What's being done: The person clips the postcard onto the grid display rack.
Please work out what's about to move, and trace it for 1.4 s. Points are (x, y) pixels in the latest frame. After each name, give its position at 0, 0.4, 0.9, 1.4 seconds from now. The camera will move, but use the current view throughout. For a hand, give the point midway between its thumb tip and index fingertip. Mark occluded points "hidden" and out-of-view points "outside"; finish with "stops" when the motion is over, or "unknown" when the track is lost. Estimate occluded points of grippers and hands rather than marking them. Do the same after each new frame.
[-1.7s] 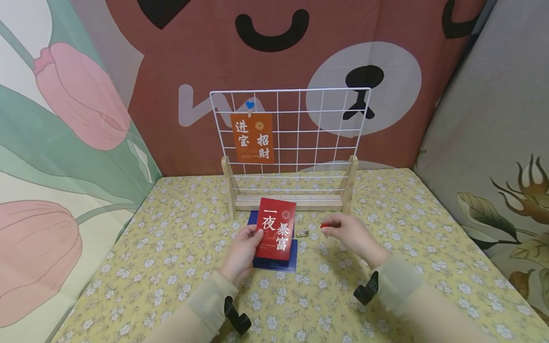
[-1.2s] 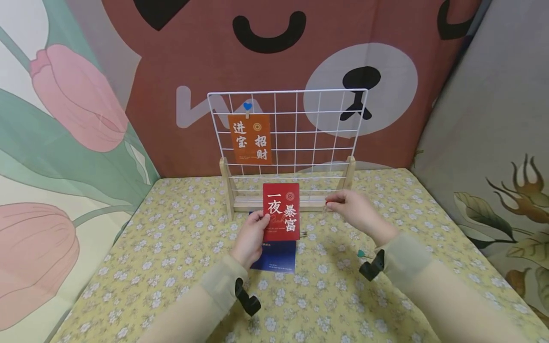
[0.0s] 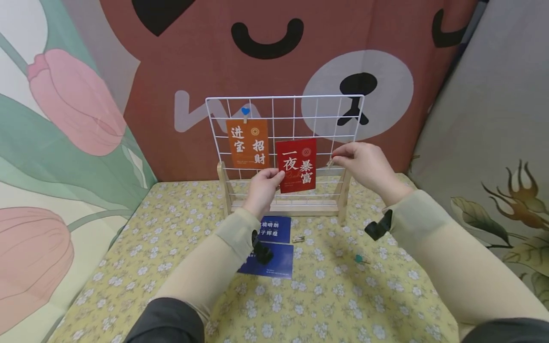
red postcard: (297, 166) (305, 156) (315, 148) (316, 147)
wooden clip with red heart: (331, 161) (337, 147) (336, 128) (331, 113)
left hand: (286, 172) (294, 162) (303, 153) (304, 151)
right hand: (336, 158) (341, 144) (341, 125) (335, 110)

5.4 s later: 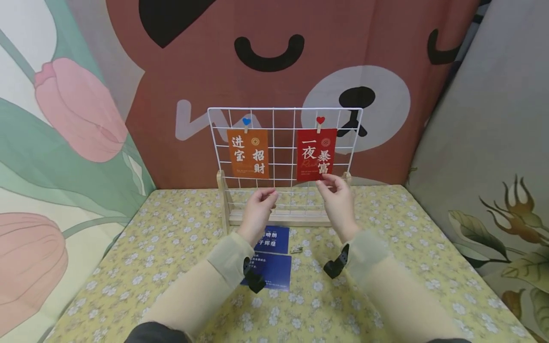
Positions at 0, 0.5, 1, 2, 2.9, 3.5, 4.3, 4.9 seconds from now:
left hand: (279, 191) (256, 224) (243, 246) (242, 257) (245, 259) (246, 262) stops
right hand: (322, 177) (312, 216) (303, 244) (296, 259) (297, 259) (311, 254) (352, 264) (356, 269)

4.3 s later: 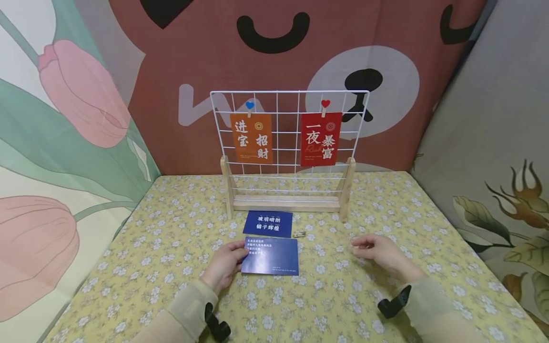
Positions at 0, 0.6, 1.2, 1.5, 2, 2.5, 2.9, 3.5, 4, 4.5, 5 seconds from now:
blue postcard with small text: (270, 256) (271, 257) (271, 257) (271, 257) (271, 256) (271, 257) (271, 257) (271, 256) (272, 256) (271, 250) (264, 231)
wooden clip with green heart: (360, 255) (359, 254) (358, 251) (358, 247) (354, 247) (347, 248) (336, 247) (319, 242) (301, 236) (297, 234) (290, 217)
left hand: (250, 248) (250, 248) (251, 247) (250, 247) (250, 247) (250, 247) (250, 247) (251, 248) (251, 247) (249, 242) (241, 225)
right hand: (354, 249) (358, 255) (357, 251) (358, 248) (355, 242) (349, 240) (339, 240) (320, 237) (307, 232) (302, 225) (297, 214)

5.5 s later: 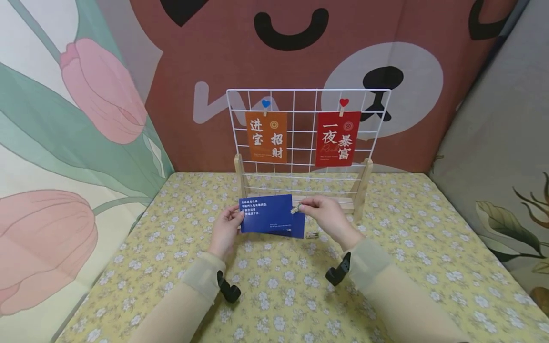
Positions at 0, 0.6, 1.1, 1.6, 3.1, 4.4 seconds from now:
blue postcard with small text: (267, 214) (270, 201) (274, 195) (276, 193) stops
wooden clip with green heart: (296, 209) (292, 200) (290, 190) (287, 179) (282, 174) (278, 173)
left hand: (244, 209) (248, 196) (254, 190) (256, 187) stops
right hand: (301, 204) (297, 196) (294, 187) (290, 176) (282, 172) (282, 171)

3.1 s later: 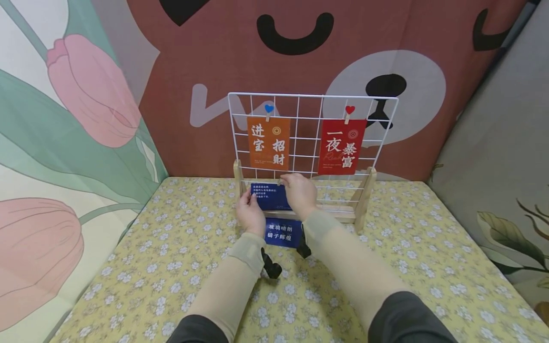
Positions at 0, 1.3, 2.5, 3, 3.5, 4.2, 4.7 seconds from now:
left hand: (254, 191) (254, 191) (254, 196) (255, 205) (257, 216) (264, 227) (265, 230)
right hand: (283, 179) (283, 178) (298, 191) (308, 202) (317, 217) (321, 224) (307, 226)

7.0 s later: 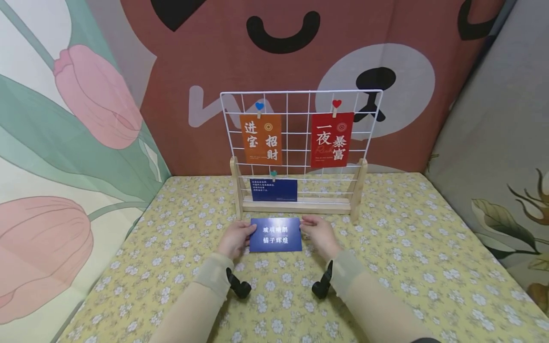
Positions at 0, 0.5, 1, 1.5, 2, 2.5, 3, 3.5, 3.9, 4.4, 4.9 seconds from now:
blue postcard with large text: (275, 234) (275, 236) (276, 236) (275, 235) (275, 236) (275, 235) (277, 234) (277, 234) (277, 234) (280, 232) (287, 229)
small wooden clip: (308, 237) (308, 237) (307, 237) (310, 239) (310, 240) (315, 234) (316, 222) (316, 222) (317, 221) (321, 220) (324, 217)
left hand: (258, 228) (259, 229) (259, 229) (258, 228) (258, 228) (258, 228) (259, 226) (259, 226) (259, 226) (262, 224) (269, 220)
right hand: (303, 222) (311, 230) (312, 236) (316, 236) (316, 242) (315, 237) (314, 223) (316, 222) (318, 220) (321, 218) (326, 215)

